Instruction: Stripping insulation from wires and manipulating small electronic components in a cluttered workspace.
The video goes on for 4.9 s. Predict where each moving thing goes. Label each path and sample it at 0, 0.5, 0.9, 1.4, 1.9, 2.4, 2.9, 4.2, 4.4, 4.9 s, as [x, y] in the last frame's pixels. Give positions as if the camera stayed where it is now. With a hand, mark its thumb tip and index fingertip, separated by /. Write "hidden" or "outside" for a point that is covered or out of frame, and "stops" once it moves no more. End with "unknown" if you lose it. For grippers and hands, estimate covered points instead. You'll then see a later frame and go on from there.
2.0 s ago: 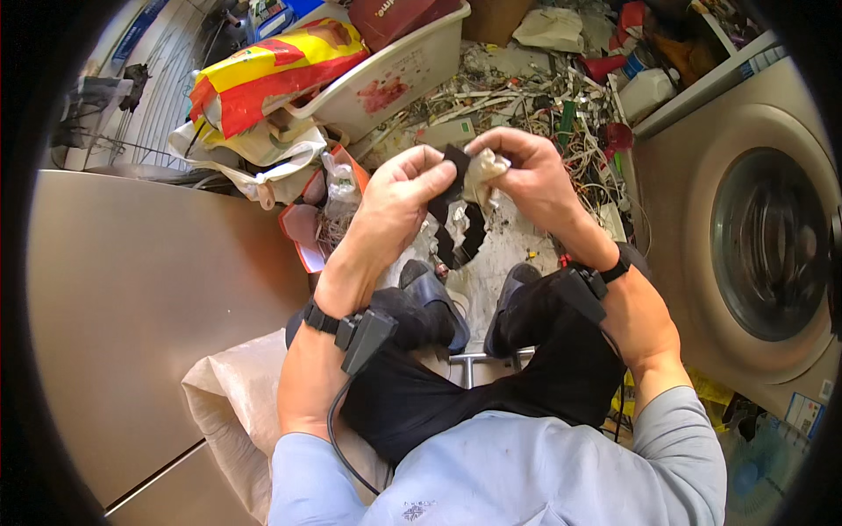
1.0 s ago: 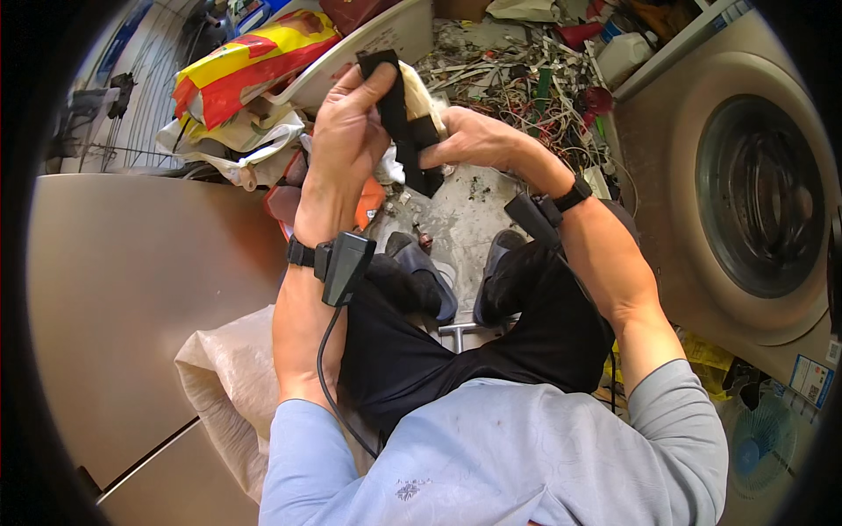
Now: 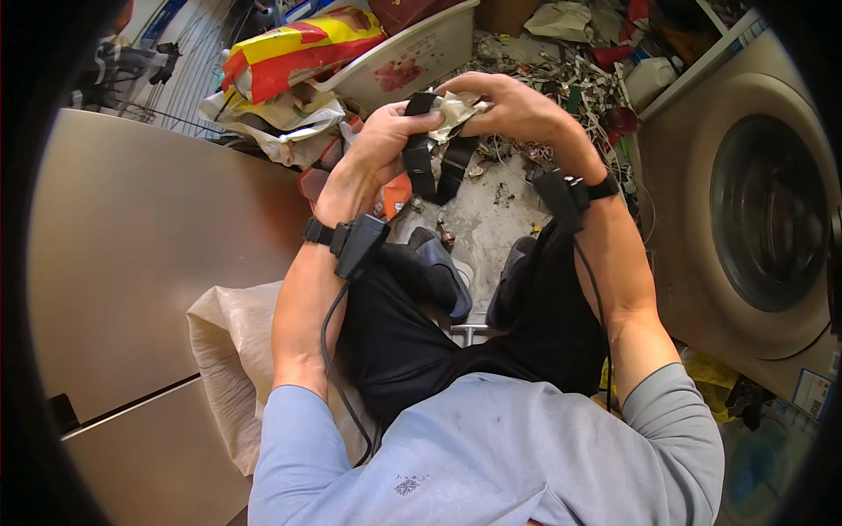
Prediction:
black fabric strap with white tape and ribbon cable: [441, 142] [399, 83] [357, 149] [109, 385] [269, 355] hidden hidden hidden hidden hidden
beige woven sack: [241, 362] [241, 362] [241, 362] [294, 387] [289, 380] [293, 380] [241, 328] stops
small silver pouch battery with yellow tape and wires: [475, 171] [475, 171] [475, 171] [475, 171] [475, 171] [475, 171] [475, 171] [483, 137] [479, 143] [483, 153]
left hand: [440, 115]/[447, 111] [374, 28]/[379, 22] [370, 144]/[370, 109] [88, 385]/[80, 371] [291, 396]/[290, 387] [222, 329]/[208, 295] [443, 130]/[436, 117] [469, 133]/[470, 145] [463, 132]/[464, 144] [475, 139]/[474, 154]
right hand: [464, 122]/[439, 88] [445, 163]/[450, 165] [395, 139]/[374, 133] [237, 382]/[187, 355] [348, 366]/[333, 367] [361, 396]/[348, 386] [474, 226]/[475, 223] [476, 124]/[475, 133] [485, 115]/[472, 131] [486, 146]/[489, 159]

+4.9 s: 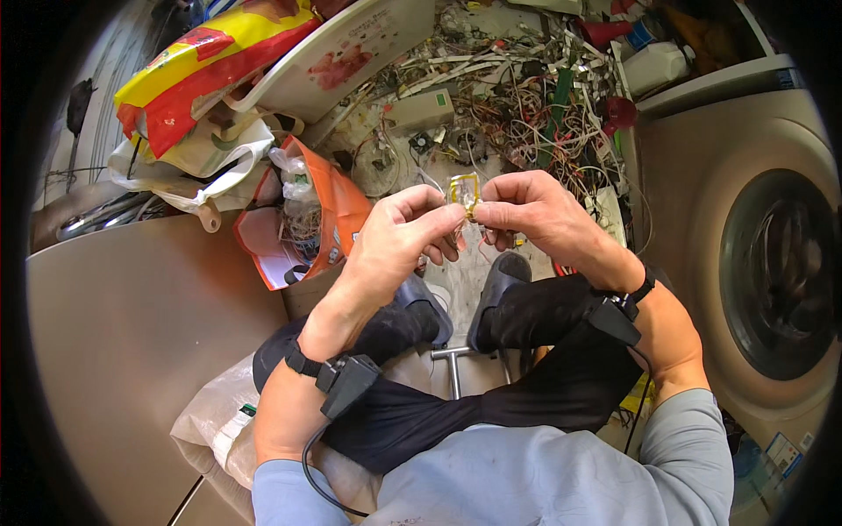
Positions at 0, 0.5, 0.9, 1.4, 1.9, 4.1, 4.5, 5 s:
small silver pouch battery with yellow tape and wires: [463, 193] [448, 218] [442, 219] [430, 202] [436, 191] [456, 201] [463, 201] [456, 212]
left hand: [460, 205]/[457, 222] [452, 201]/[455, 217] [447, 202]/[449, 218] [430, 184]/[438, 196] [443, 191]/[443, 179] [455, 211]/[454, 203] [459, 215]/[459, 214] [448, 209]/[460, 199]
right hand: [475, 212]/[478, 224] [470, 221]/[467, 228] [469, 234]/[470, 230] [473, 236]/[471, 231] [473, 210]/[478, 190] [467, 210]/[464, 200] [507, 163]/[497, 170] [484, 190]/[471, 177]

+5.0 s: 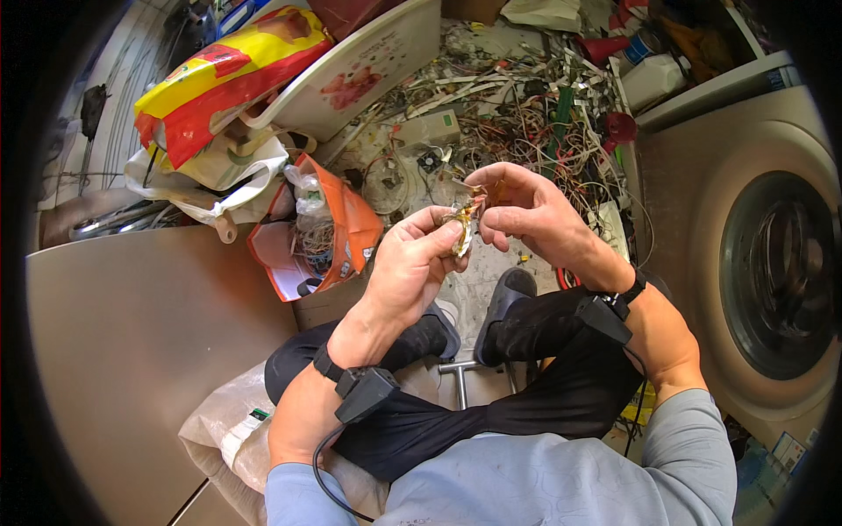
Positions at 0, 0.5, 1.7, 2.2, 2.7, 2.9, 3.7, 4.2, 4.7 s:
small silver pouch battery with yellow tape and wires: [462, 227] [468, 219] [465, 227] [476, 226] [470, 231] [476, 224] [477, 239] [480, 236] [453, 193]
left hand: [454, 224]/[465, 215] [468, 234]/[463, 207] [464, 229]/[466, 223] [461, 257]/[488, 241] [461, 263]/[487, 242] [465, 257]/[490, 238] [440, 220]/[436, 215] [482, 251]/[475, 236] [462, 200]/[459, 197]
right hand: [487, 206]/[475, 195] [479, 220]/[473, 207] [487, 211]/[478, 219] [503, 188]/[494, 194] [489, 206]/[491, 221] [491, 207]/[490, 218] [499, 160]/[489, 178] [526, 150]/[505, 155] [520, 145]/[499, 141]

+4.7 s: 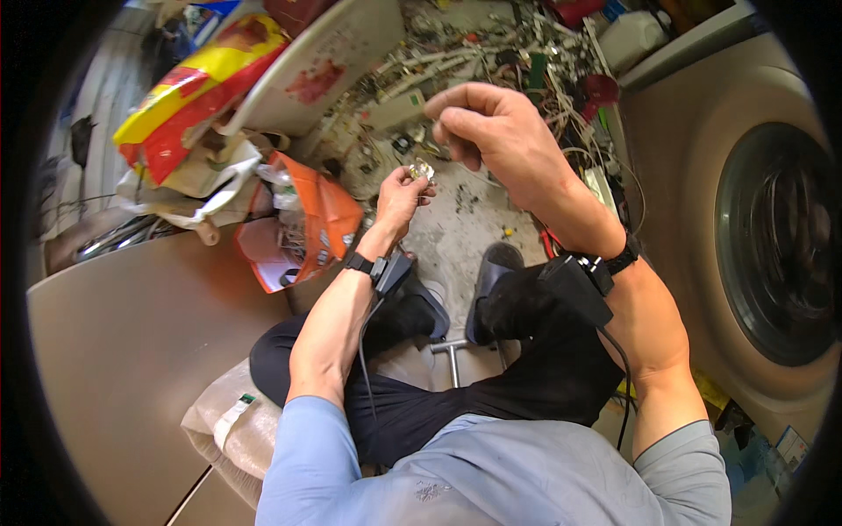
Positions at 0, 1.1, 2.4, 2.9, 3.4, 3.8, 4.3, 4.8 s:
small silver pouch battery with yellow tape and wires: [420, 172] [319, 158] [337, 182] [346, 175] [337, 168] [347, 180] [346, 193] [333, 178]
left hand: [430, 178]/[427, 175] [315, 162]/[328, 157] [345, 178]/[360, 182] [348, 172]/[363, 170] [334, 160]/[352, 165] [340, 166]/[360, 167] [343, 179]/[354, 184] [332, 169]/[346, 181]
right hand: [446, 114]/[427, 114] [373, 151]/[369, 176] [362, 178]/[383, 204] [374, 177]/[395, 197] [369, 165]/[368, 173] [364, 198]/[369, 185] [371, 203]/[386, 195] [392, 143]/[395, 146]

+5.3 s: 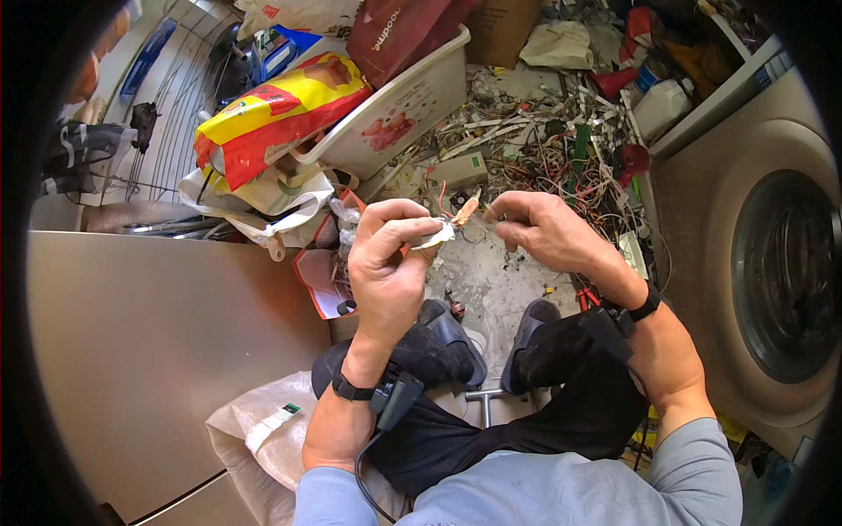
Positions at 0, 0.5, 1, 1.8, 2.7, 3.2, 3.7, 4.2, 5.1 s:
small silver pouch battery with yellow tape and wires: [435, 234] [456, 242] [447, 223] [445, 230] [451, 231] [435, 235] [439, 238] [443, 233] [448, 244]
left hand: [435, 239]/[438, 225] [456, 250]/[461, 236] [429, 221]/[441, 210] [450, 237]/[451, 227] [452, 233]/[464, 230] [449, 239]/[443, 215] [449, 242]/[442, 218] [450, 234]/[446, 220] [451, 223]/[455, 227]
right hand: [500, 221]/[495, 216] [494, 220]/[493, 214] [498, 219]/[498, 208] [475, 233]/[474, 237] [481, 229]/[479, 237] [474, 225]/[461, 219] [469, 239]/[473, 230] [470, 225]/[473, 226] [473, 243]/[475, 243]

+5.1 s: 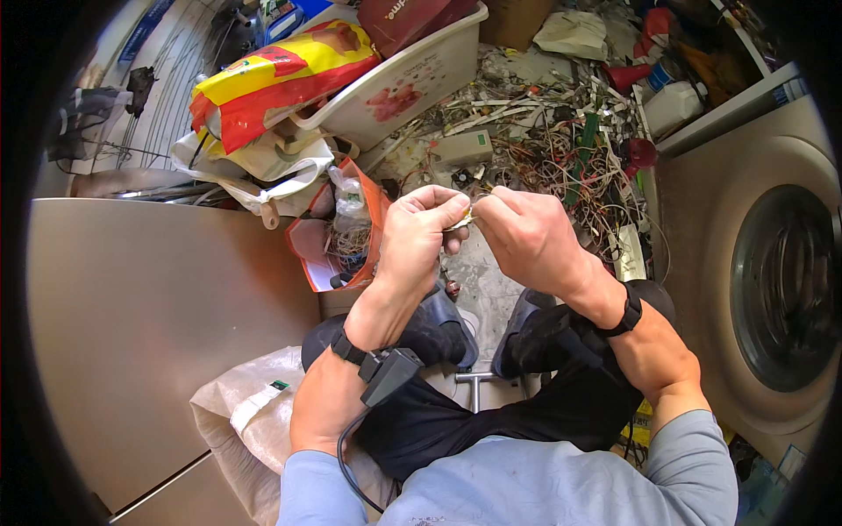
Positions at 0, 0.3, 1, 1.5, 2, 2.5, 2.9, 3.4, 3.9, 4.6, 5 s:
small silver pouch battery with yellow tape and wires: [459, 218] [467, 215] [469, 214] [463, 201] [469, 202] [468, 198] [471, 191] [485, 207] [487, 191] [465, 208] [466, 205]
left hand: [464, 196]/[467, 201] [474, 193]/[473, 197] [474, 196]/[476, 196] [470, 196]/[465, 185] [468, 200]/[469, 206] [467, 193]/[467, 203] [470, 194]/[474, 200] [470, 215]/[480, 203] [474, 203]/[468, 179] [478, 210]/[464, 194] [475, 206]/[473, 204]
right hand: [486, 219]/[489, 219] [490, 217]/[497, 215] [492, 208]/[492, 210] [486, 210]/[491, 208] [482, 215]/[490, 214] [483, 218]/[479, 228] [486, 204]/[480, 196] [493, 200]/[488, 189] [513, 185]/[507, 176] [487, 207]/[486, 199] [488, 208]/[485, 199]

